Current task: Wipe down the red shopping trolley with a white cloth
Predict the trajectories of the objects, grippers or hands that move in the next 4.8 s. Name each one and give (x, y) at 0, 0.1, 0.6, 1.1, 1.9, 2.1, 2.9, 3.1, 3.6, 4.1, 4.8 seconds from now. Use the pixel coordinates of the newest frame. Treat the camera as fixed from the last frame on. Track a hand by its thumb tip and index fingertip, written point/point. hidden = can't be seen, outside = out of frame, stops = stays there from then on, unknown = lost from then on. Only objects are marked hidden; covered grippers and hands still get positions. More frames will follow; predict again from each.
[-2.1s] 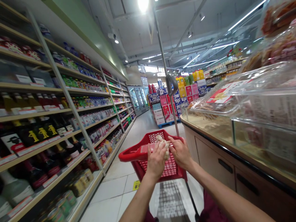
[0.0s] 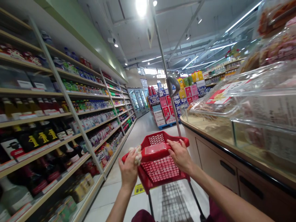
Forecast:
white cloth: (136, 154) (137, 153) (163, 147) (157, 147) (151, 147) (155, 145) (152, 146) (144, 148) (138, 151) (144, 150) (137, 152)
left hand: (140, 159)/(142, 152) (141, 158)/(143, 150) (160, 156)/(164, 150) (156, 154)/(160, 147) (151, 152)/(155, 146) (156, 152)/(158, 145) (151, 154)/(155, 147) (144, 154)/(147, 147) (141, 156)/(144, 149) (140, 160)/(143, 153) (135, 161)/(138, 153)
right hand: (170, 149)/(166, 140) (169, 149)/(166, 140) (174, 145)/(171, 137) (174, 146)/(170, 138) (173, 147)/(170, 140) (173, 148)/(170, 140) unknown

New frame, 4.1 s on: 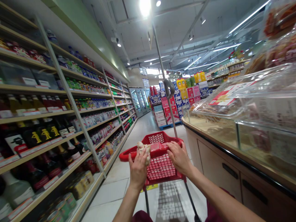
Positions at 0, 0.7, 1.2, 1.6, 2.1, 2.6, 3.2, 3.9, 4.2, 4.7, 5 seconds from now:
white cloth: (144, 150) (137, 152) (145, 150) (144, 149) (125, 154) (139, 150) (143, 149) (156, 148) (151, 148) (152, 145) (170, 144)
left hand: (140, 160)/(144, 154) (135, 161)/(138, 153) (141, 162)/(146, 156) (140, 160)/(145, 154) (130, 159)/(133, 151) (138, 158)/(142, 151) (141, 157)/(146, 151) (152, 158)/(158, 153) (149, 156)/(154, 149) (146, 160)/(144, 147) (146, 159)/(144, 147)

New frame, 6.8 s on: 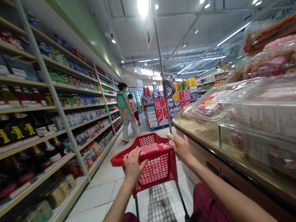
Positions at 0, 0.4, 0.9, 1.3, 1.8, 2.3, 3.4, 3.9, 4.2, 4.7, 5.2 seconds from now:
red shopping trolley: (150, 163) (151, 163) (151, 164) (152, 163) (151, 161) (153, 161) (152, 157) (148, 157) (148, 162) (148, 164) (148, 168)
white cloth: (170, 138) (171, 136) (157, 142) (157, 143) (172, 141) (163, 140) (151, 141) (167, 135) (172, 142) (171, 140) (172, 135)
left hand: (145, 159)/(141, 150) (146, 158)/(142, 149) (146, 158)/(142, 149) (147, 158)/(143, 148) (149, 157)/(145, 147) (148, 156)/(144, 147) (148, 154)/(143, 153) (158, 159)/(153, 153) (164, 160)/(159, 154) (153, 163)/(152, 158) (148, 177)/(149, 163)
right hand: (171, 143)/(168, 144) (171, 140)/(168, 140) (164, 147)/(160, 144) (165, 146)/(160, 143) (172, 141)/(167, 137) (171, 144)/(166, 143) (158, 144)/(154, 143) (173, 139)/(169, 140) (178, 145)/(174, 146) (176, 146)/(172, 144) (176, 141)/(173, 133)

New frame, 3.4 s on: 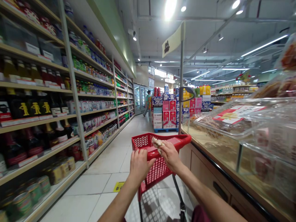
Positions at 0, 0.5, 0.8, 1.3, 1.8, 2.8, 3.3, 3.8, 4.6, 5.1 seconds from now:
red shopping trolley: (155, 160) (151, 160) (150, 166) (150, 167) (149, 172) (149, 167) (149, 168) (149, 169) (152, 172) (152, 168)
white cloth: (157, 144) (175, 140) (180, 150) (179, 148) (181, 142) (192, 137) (192, 144) (193, 141) (190, 143) (178, 151)
left hand: (152, 157)/(147, 154) (161, 164)/(157, 156) (168, 167)/(163, 159) (154, 167)/(154, 161) (147, 181)/(150, 165) (149, 181)/(154, 165) (150, 181)/(155, 166) (151, 180)/(155, 164) (153, 181)/(157, 164) (149, 184)/(152, 168)
right hand: (164, 149)/(160, 146) (182, 147)/(177, 147) (188, 155)/(182, 155) (184, 156)/(180, 152) (185, 149)/(182, 140) (196, 142)/(191, 136) (201, 149)/(194, 143) (197, 147)/(191, 143) (195, 152)/(187, 145) (188, 156)/(181, 149)

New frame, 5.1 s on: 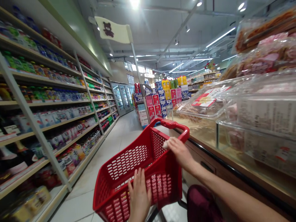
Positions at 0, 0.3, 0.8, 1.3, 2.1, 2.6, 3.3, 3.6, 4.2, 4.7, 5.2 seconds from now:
red shopping trolley: (142, 171) (143, 171) (143, 171) (143, 170) (141, 170) (139, 173) (138, 171) (137, 172) (135, 173) (137, 173) (138, 169)
white cloth: (166, 145) (158, 152) (163, 143) (142, 166) (128, 177) (160, 140) (171, 152) (176, 128) (164, 168) (159, 158) (146, 161)
left hand: (142, 189)/(142, 171) (142, 190)/(143, 171) (135, 194)/(135, 175) (125, 200)/(125, 181) (115, 212)/(119, 187) (132, 194)/(134, 177) (125, 193)/(127, 180) (120, 195)/(123, 181) (135, 184)/(137, 167) (130, 192)/(132, 172) (115, 205)/(118, 183)
right hand: (176, 147)/(168, 143) (169, 153)/(161, 150) (166, 151)/(160, 147) (148, 164)/(143, 162) (136, 177)/(131, 173) (165, 144)/(160, 141) (179, 156)/(171, 152) (184, 140)/(178, 132) (171, 164)/(163, 162) (168, 164)/(161, 160) (155, 172)/(147, 169)

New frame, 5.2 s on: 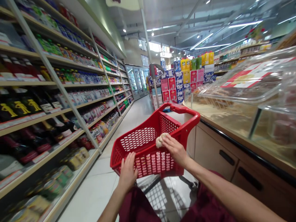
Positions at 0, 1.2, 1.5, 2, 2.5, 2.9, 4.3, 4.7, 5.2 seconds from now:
white cloth: (161, 141) (145, 164) (152, 155) (167, 154) (176, 132) (185, 129) (175, 129) (177, 126) (191, 116)
left hand: (134, 170)/(136, 155) (128, 168)/(133, 154) (137, 166)/(142, 151) (146, 163)/(150, 148) (147, 164)/(150, 148) (146, 163)/(151, 148) (147, 163)/(152, 148) (149, 165)/(153, 149) (150, 166)/(153, 149)
right hand: (169, 151)/(162, 147) (147, 165)/(142, 161) (157, 159)/(152, 156) (170, 154)/(165, 150) (184, 144)/(177, 139) (192, 139)/(184, 134) (185, 125)/(181, 125) (187, 124)/(182, 122) (187, 124)/(183, 122)

